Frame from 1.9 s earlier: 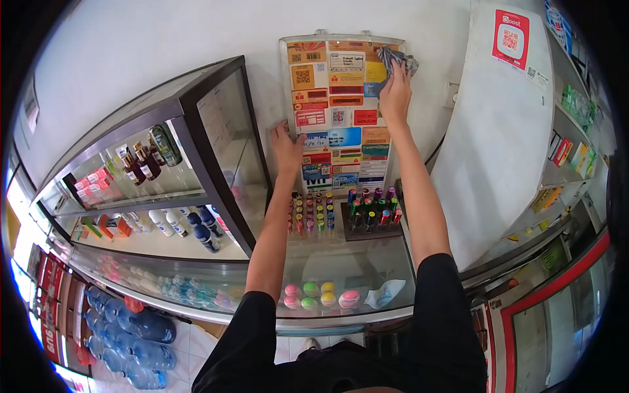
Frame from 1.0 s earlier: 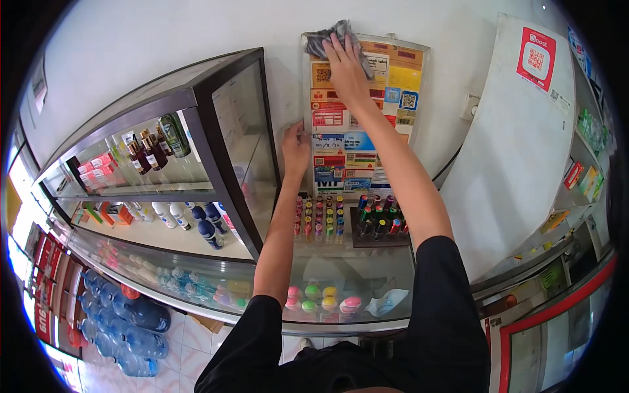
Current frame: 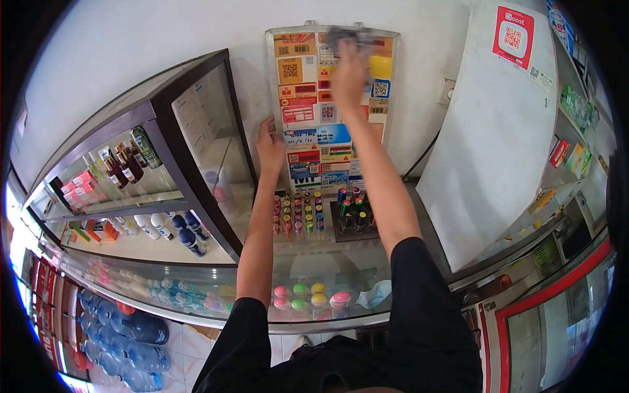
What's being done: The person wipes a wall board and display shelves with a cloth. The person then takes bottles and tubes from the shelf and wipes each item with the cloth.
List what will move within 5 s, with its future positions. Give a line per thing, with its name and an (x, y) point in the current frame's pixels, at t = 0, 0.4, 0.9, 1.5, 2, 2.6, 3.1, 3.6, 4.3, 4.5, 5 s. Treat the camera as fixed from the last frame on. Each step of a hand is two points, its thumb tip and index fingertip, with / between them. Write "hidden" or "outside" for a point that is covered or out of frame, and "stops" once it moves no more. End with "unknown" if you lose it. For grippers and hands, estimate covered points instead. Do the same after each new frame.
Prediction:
gray striped cloth: (350, 42) (342, 55) (281, 107) (298, 137) (347, 128) (372, 131) (306, 150) (311, 168) (210, 180) (188, 144) (178, 133)
left hand: (272, 135)/(271, 117) (273, 135)/(271, 117) (272, 134)/(270, 120) (267, 132)/(267, 121) (273, 134)/(272, 124) (270, 135)/(269, 127) (264, 144)/(268, 137) (305, 180)/(300, 158) (111, 162)/(98, 139) (122, 141)/(110, 117) (131, 143)/(111, 117)
right hand: (343, 60)/(340, 41) (348, 78)/(338, 56) (285, 122)/(270, 108) (304, 156)/(291, 138) (344, 154)/(341, 128) (383, 153)/(363, 138) (315, 165)/(298, 155) (323, 167)/(314, 156) (211, 202)/(214, 170) (182, 165)/(195, 128) (173, 170)/(190, 131)

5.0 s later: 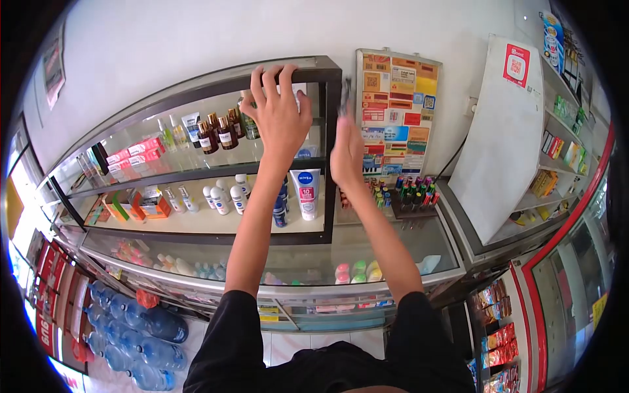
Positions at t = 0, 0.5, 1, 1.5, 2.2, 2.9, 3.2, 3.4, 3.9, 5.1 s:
gray striped cloth: (345, 98) (342, 122) (339, 99) (332, 74) (328, 100) (330, 70) (330, 101) hidden hidden (330, 113)
left hand: (299, 94)/(293, 68) (300, 97)/(288, 62) (332, 119)/(321, 93) stops
right hand: (343, 120)/(345, 101) (341, 147)/(341, 130) (344, 107)/(330, 94) (337, 77)/(325, 77) (331, 103)/(323, 106) (333, 77)/(326, 75) (329, 105)/(320, 107) (333, 82)/(324, 90) (336, 83)/(324, 89) (332, 117)/(326, 126)

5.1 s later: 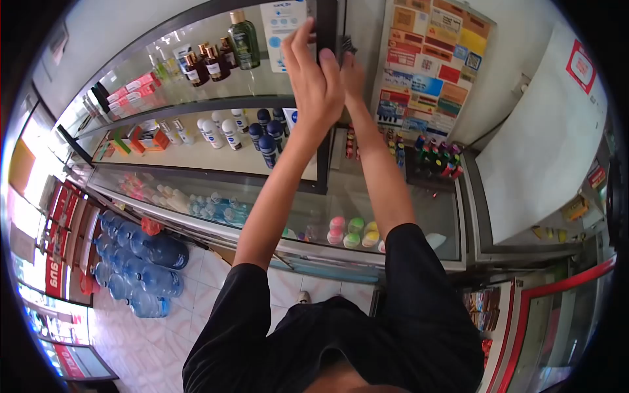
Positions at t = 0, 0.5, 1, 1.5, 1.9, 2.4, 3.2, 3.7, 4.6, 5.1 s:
gray striped cloth: (347, 46) (344, 69) (341, 89) (339, 111) (344, 96) (344, 40) (345, 10) (337, 135) (345, 91) (348, 50)
left hand: (327, 51)/(310, 21) (324, 48)/(309, 22) (330, 50)/(310, 23) (327, 48)/(309, 19) (327, 51)/(311, 22) (328, 51)/(312, 22) (322, 50)/(306, 21) (324, 50)/(309, 21) (322, 51)/(309, 25) (313, 53)/(307, 27)
right hand: (347, 51)/(340, 60) (345, 31)/(339, 35) (338, 90)/(341, 93) (336, 105)/(341, 102) (341, 96)/(344, 94) (345, 41)/(347, 41) outside (338, 120)/(342, 113) (344, 89)/(346, 81) (355, 19)/(356, 8)

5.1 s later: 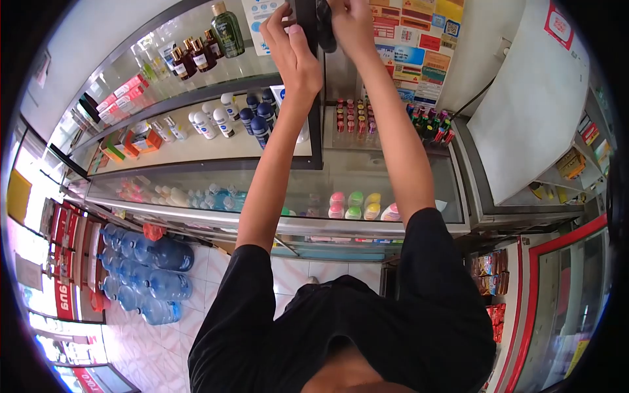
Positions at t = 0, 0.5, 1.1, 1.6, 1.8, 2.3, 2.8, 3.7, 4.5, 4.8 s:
gray striped cloth: (327, 25) (330, 61) (311, 38) (314, 136) (325, 172) (296, 199) (293, 191) (306, 103) (301, 3) (297, 21)
left hand: (294, 27)/(286, 6) (312, 54)/(293, 31) (310, 150)/(305, 126) (270, 172)/(270, 155) (286, 186)/(284, 165) (284, 194)/(286, 180) (292, 198)/(288, 177) (243, 198)/(246, 189) (238, 204)/(241, 195) (239, 202)/(242, 196)
right hand: outside (328, 69)/(327, 56) (305, 62)/(303, 39) (312, 138)/(312, 126) (328, 167)/(332, 154) (306, 194)/(315, 185) (313, 194)/(336, 182) (304, 98)/(324, 82) outside (293, 7)/outside

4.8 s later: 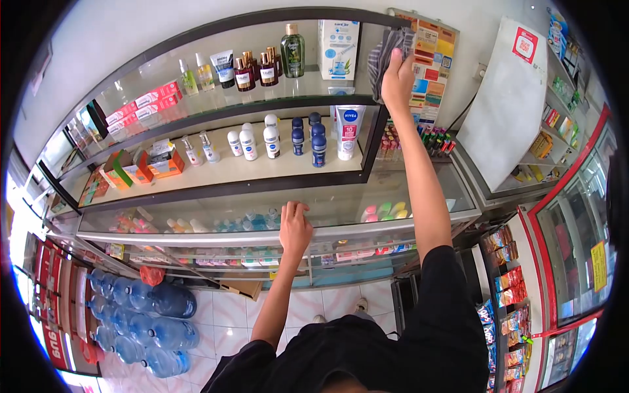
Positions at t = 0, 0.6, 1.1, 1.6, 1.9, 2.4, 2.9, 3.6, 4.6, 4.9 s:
gray striped cloth: (389, 57) (395, 37) (321, 32) (366, 24) (272, 30) (392, 33) (406, 62) (381, 106) (370, 185) (356, 187)
right hand: (397, 48)/(402, 43) (403, 23)/(404, 22) (300, 43)/(312, 19) (365, 36)/(369, 11) (259, 39)/(253, 18) (389, 47)/(391, 18) (418, 61)/(424, 47) (397, 71)/(399, 65) (372, 172)/(370, 163) (364, 184)/(371, 179)

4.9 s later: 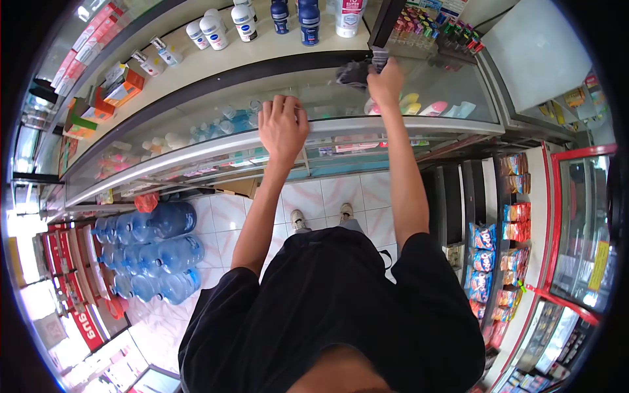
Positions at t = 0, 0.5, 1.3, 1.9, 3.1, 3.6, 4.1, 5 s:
gray striped cloth: (361, 71) (344, 69) (248, 78) (270, 79) (372, 68) (324, 68) stops
left hand: (296, 109)/(297, 107) (277, 118)/(283, 111) (208, 123)/(208, 120) (208, 121)/(209, 121) (273, 99)/(274, 89) (274, 103)/(274, 92) (275, 106)/(274, 95) (289, 86)/(291, 74)
right hand: (372, 68)/(381, 63) (355, 69)/(362, 59) (264, 82)/(259, 62) (276, 78)/(272, 69) (375, 77)/(372, 61) (319, 85)/(324, 61) (317, 82)/(320, 62) (322, 86)/(323, 64)

